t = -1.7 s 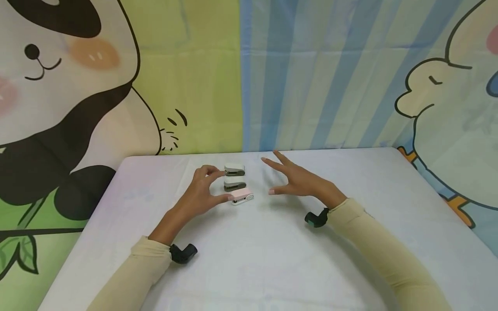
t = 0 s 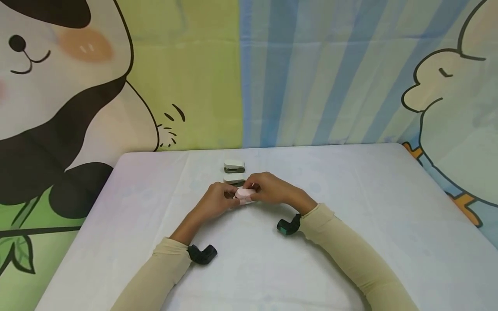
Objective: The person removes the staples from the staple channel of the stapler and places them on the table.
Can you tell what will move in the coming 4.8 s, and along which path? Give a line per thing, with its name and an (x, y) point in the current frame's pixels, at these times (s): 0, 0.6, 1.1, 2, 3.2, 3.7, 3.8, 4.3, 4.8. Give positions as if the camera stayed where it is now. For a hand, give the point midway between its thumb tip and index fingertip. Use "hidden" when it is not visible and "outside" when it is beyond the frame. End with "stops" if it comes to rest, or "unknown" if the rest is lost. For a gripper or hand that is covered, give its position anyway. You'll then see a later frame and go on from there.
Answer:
pink mini stapler: (244, 195) (242, 199) (246, 200) (252, 203) (241, 205) (241, 205) (241, 205) (243, 205) (253, 202)
right hand: (245, 195) (242, 200) (245, 199) (262, 200) (242, 208) (242, 206) (242, 206) (242, 204) (253, 185)

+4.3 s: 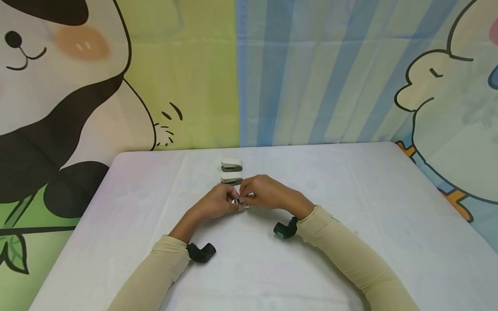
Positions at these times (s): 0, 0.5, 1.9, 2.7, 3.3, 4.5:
pink mini stapler: (240, 203) (251, 201) (252, 200) (252, 200) (249, 197) (292, 163)
small strip of staples: hidden (251, 182) (265, 162) stops
left hand: (239, 206) (240, 206) (239, 206) (239, 206) (240, 206) (283, 172)
right hand: (240, 202) (251, 183) (265, 164) (263, 162) (262, 195) (302, 159)

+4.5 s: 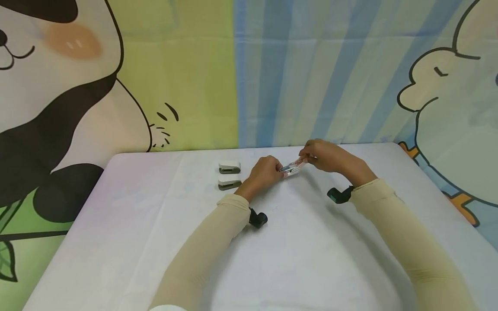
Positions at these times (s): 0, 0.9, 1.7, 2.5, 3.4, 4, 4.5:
white and olive mini stapler: (230, 183) (230, 183) (230, 183) (230, 183) (227, 181) (235, 191) (241, 200)
left hand: (282, 174) (285, 170) (279, 172) (245, 165) (221, 188) (229, 195) (236, 204)
right hand: (302, 161) (304, 160) (280, 153) (251, 163) (227, 180) (234, 189) (231, 203)

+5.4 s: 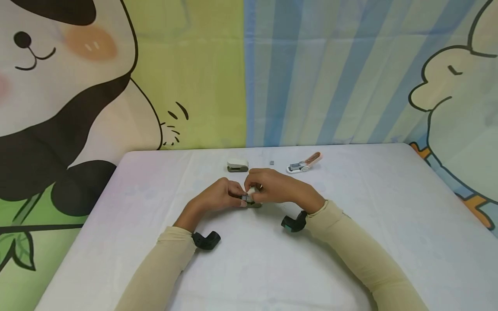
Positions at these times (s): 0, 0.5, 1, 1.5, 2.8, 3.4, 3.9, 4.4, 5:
small strip of staples: hidden hidden hidden hidden hidden (262, 175) (271, 172) stops
right hand: (247, 194) (259, 194) (275, 198) (243, 199) (246, 200) (260, 175) (269, 171) (271, 176) (273, 175)

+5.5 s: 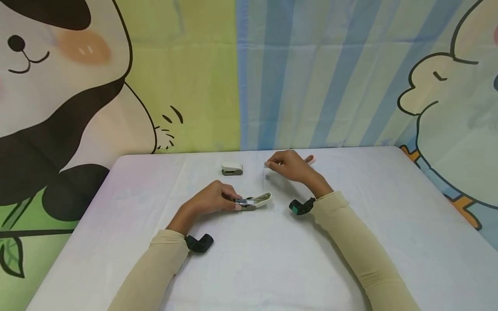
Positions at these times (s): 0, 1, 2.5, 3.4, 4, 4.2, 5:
white and olive mini stapler: (253, 203) (264, 201) (304, 183) stops
white and olive mini stapler: (232, 168) (232, 168) (232, 168) (232, 168) (233, 169) (234, 170) (263, 176)
left hand: (240, 205) (248, 204) (293, 190) (233, 151) (226, 169) (228, 169) (257, 179)
right hand: (264, 167) (271, 198) (313, 181) (303, 167) (290, 164) (281, 165) (259, 175)

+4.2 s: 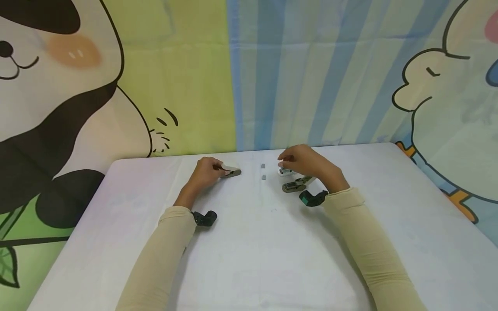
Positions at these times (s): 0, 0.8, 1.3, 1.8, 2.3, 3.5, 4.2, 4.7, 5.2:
white and olive mini stapler: (230, 171) (259, 177) (256, 181) (259, 191) (261, 201) (257, 205) stops
left hand: (224, 171) (253, 179) (251, 186) (252, 197) (252, 206) stops
right hand: (277, 165) (255, 175) (254, 181) (260, 188) (275, 199) (252, 204) (250, 204) stops

